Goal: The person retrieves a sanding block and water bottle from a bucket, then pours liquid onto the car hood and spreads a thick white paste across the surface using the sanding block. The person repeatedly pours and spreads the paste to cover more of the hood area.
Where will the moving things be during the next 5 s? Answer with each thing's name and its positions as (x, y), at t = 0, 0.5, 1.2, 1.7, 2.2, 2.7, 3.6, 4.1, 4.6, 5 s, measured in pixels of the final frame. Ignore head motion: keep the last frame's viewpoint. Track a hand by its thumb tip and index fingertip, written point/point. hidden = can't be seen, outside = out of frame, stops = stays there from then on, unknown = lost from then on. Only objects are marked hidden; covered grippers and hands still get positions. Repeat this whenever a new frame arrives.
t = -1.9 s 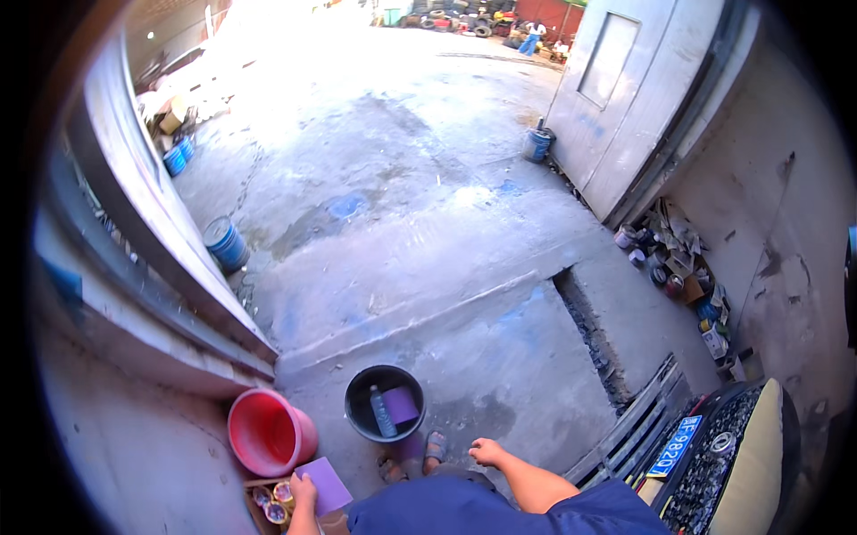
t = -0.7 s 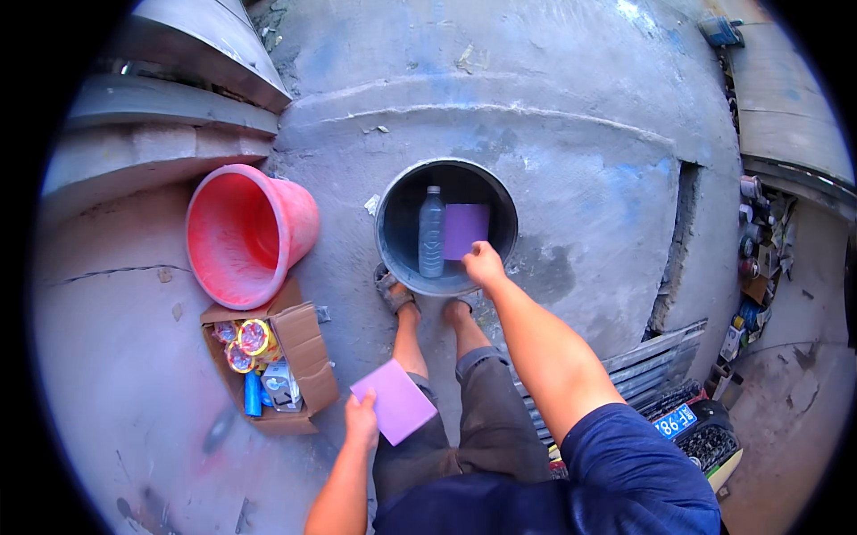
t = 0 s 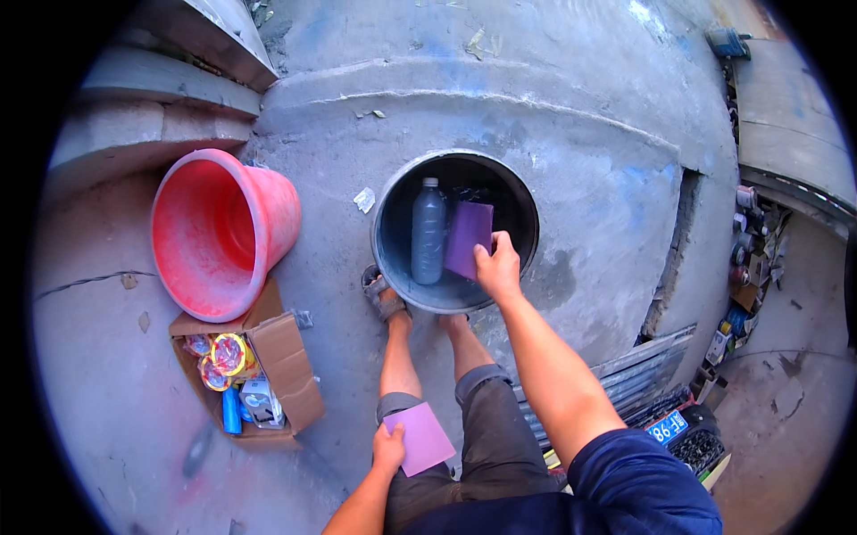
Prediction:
purple sandpaper sheet: (419, 439) (417, 438) (413, 409) (431, 292) (446, 287) (453, 286) (454, 287) (458, 285) (456, 283) (447, 284)
purple sandpaper sheet: (469, 239) (477, 206) (477, 206) (477, 206) (477, 206) (477, 206) hidden hidden hidden hidden
gray-green sanding block: hidden hidden (484, 244) (466, 298) (474, 287) (477, 286) (476, 287) (478, 288) (459, 283) (463, 284)
left hand: (399, 425)/(398, 422) (396, 425)/(395, 422) (390, 394)/(389, 391) (424, 278)/(438, 270) (444, 271)/(463, 266) (447, 270)/(468, 264) (444, 266)/(466, 256) (475, 286)/(475, 269) (457, 272)/(455, 259) (467, 276)/(462, 262)
right hand: (479, 246)/(488, 241) (447, 244)/(474, 224) (487, 248)/(493, 235) (488, 299)/(479, 276) (491, 289)/(480, 268) (494, 290)/(485, 268) (495, 292)/(489, 267) (493, 291)/(493, 265) (479, 283)/(474, 263) (482, 289)/(484, 271)

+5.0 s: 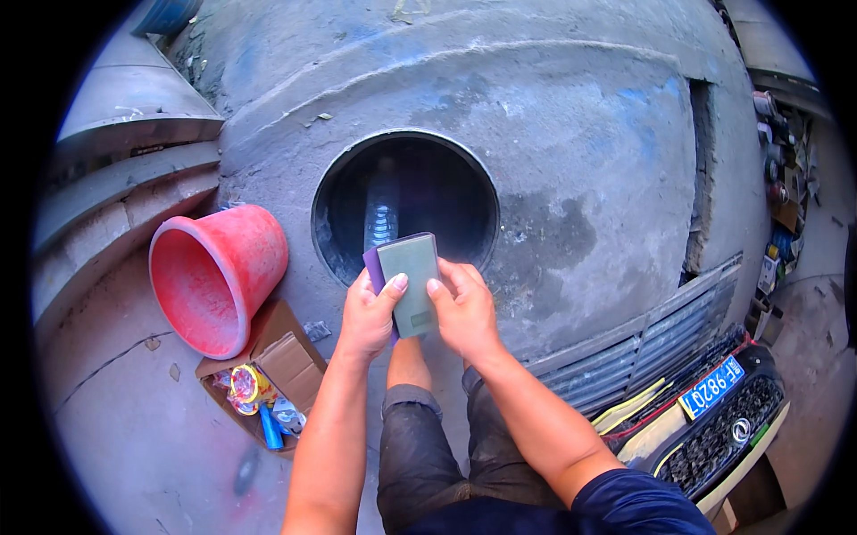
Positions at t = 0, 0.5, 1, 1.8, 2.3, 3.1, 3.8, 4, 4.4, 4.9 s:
purple sandpaper sheet: (391, 288) (389, 287) (390, 291) (393, 286) (397, 283) (400, 257) (424, 223) (423, 236) (468, 261) (472, 256)
gray-green sanding block: (410, 284) (409, 283) (413, 287) (412, 282) (403, 283) (404, 256) (426, 214) (437, 229) (478, 246) (466, 249)
clear plastic water bottle: (382, 210) (382, 210) (382, 210) (382, 210) (382, 210) (382, 210) (383, 206) (381, 230) (400, 210) (427, 240)
left hand: (405, 276)/(406, 258) (400, 277)/(404, 261) (374, 273)/(405, 262) (410, 288)/(416, 264) (397, 282)/(402, 261) (409, 268)/(421, 264) (389, 229)/(357, 202) (393, 227)/(366, 214) (408, 250)/(381, 216) (409, 269)/(412, 223)
right hand: (433, 284)/(436, 261) (404, 334)/(426, 264) (408, 335)/(432, 268) (408, 330)/(429, 264) (425, 272)/(425, 254) (410, 279)/(406, 258) (415, 228)/(430, 211) (418, 230)/(430, 222) (467, 261)/(481, 225) (471, 256)/(462, 223)

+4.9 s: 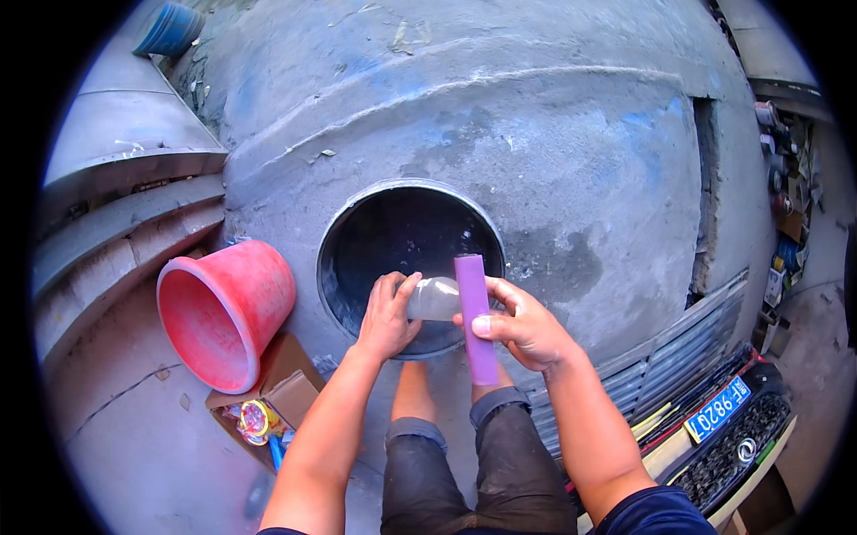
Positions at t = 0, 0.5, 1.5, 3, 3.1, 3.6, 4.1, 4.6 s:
purple sandpaper sheet: (477, 318) (446, 325) (572, 339) (567, 368) (560, 376) (570, 498) outside outside
gray-green sanding block: (472, 303) (459, 307) (585, 329) (583, 357) (578, 363) outside outside outside
clear plastic water bottle: (433, 298) (423, 298) (399, 265) (429, 261) (436, 271) (559, 503) outside outside
left hand: (416, 316)/(417, 274) (418, 308)/(423, 278) (397, 281)/(394, 259) (431, 276)/(417, 245) (435, 286)/(422, 247) (507, 412)/(535, 386) (579, 525)/(626, 508) (607, 526)/(630, 522)
right hand: (475, 324)/(466, 280) (445, 337)/(476, 291) (569, 342)/(590, 314) (565, 371)/(588, 339) (560, 384)/(590, 339) outside outside outside

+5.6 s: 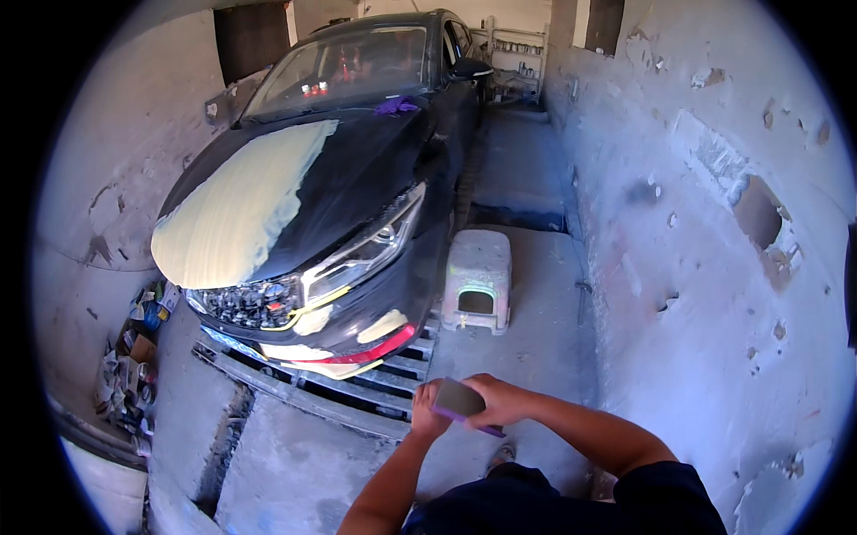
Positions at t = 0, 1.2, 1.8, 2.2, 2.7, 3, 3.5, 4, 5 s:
purple sandpaper sheet: (462, 420) hidden (565, 199) (541, 148) (473, 100) (389, 86) (343, 117) (314, 132) (320, 135)
gray-green sanding block: (459, 400) (558, 252) (567, 191) (543, 140) (473, 95) (393, 83) (341, 113) (315, 128) (318, 132)
clear plastic water bottle: hidden hidden (553, 191) (514, 154) (378, 117) (309, 141) (300, 148) stops
left hand: (451, 405)/(444, 382) (549, 258)/(568, 263) (537, 201)/(554, 195) (512, 148)/(526, 142) (378, 107)/(367, 116) (309, 127)/(296, 145) (302, 135)/(293, 159) (302, 144)/(292, 161) (303, 147)/(297, 161)
right hand: (468, 426)/(459, 385) (570, 267)/(565, 238) (576, 201)/(567, 179) (552, 152)/(542, 128) (476, 97)/(462, 91) (390, 77)/(381, 86) (349, 115)/(342, 112) (319, 131)/(313, 126) (326, 133)/(317, 129)

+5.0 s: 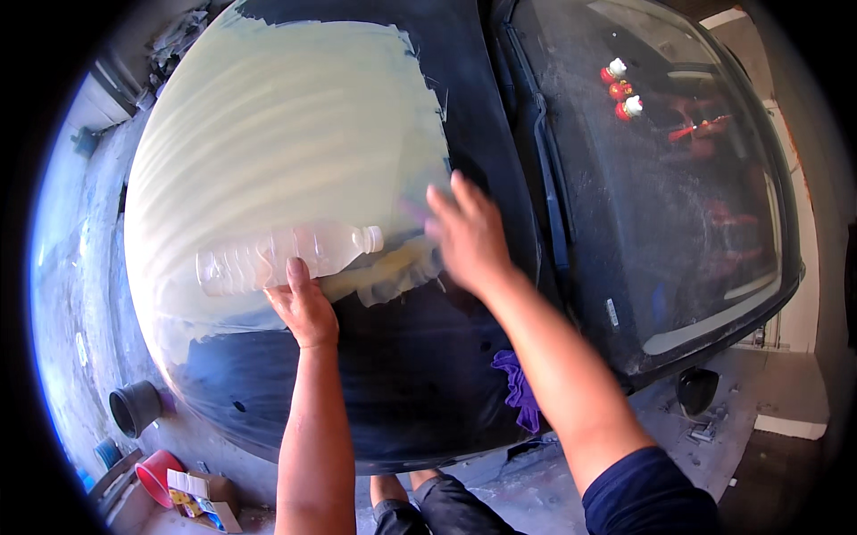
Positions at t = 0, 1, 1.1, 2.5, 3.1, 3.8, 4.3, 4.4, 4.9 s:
purple sandpaper sheet: (416, 213) (420, 174) (416, 164) (408, 158) (400, 267) (426, 178) (437, 195) (429, 270) (437, 267)
gray-green sanding block: (428, 201) (432, 162) (427, 149) (423, 148) (404, 242) (434, 159) (444, 175) (433, 242) (443, 239)
clear plastic water bottle: (285, 258) (292, 251) (291, 251) (252, 249) (239, 263) (251, 252) (249, 254) (242, 260) (242, 259)
left hand: (287, 257)/(275, 247) (296, 256)/(280, 239) (293, 257)/(280, 240) (247, 253)/(236, 239) (240, 267)/(226, 252) (249, 256)/(237, 240) (243, 261)/(234, 246) (235, 267)/(226, 251) (231, 266)/(229, 251)
right hand: (432, 225)/(433, 191) (436, 189)/(432, 158) (432, 174)/(430, 145) (421, 171)/(426, 140) (405, 269)/(400, 232) (443, 186)/(436, 156) (455, 213)/(448, 177) (450, 275)/(438, 241) (458, 273)/(447, 239)

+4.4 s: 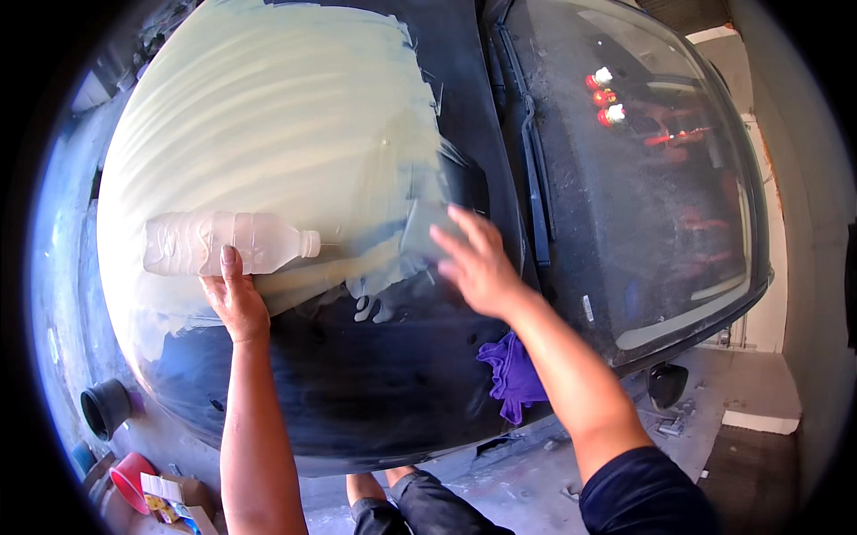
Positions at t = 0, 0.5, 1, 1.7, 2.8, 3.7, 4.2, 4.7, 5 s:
purple sandpaper sheet: (423, 261) (431, 258) (437, 205) (411, 280) (418, 197) (373, 272) (368, 300) (400, 251) (435, 296)
gray-green sanding block: (428, 233) (439, 230) (446, 186) (422, 254) (431, 179) (379, 244) (381, 278) (411, 232) (445, 270)
right hand: (442, 267)/(434, 233) (451, 265)/(444, 230) (453, 218)/(452, 183) (431, 290)/(427, 255) (434, 211)/(438, 175) (389, 277)/(382, 239) (388, 310)/(385, 272) (421, 260)/(409, 225) (460, 300)/(439, 272)

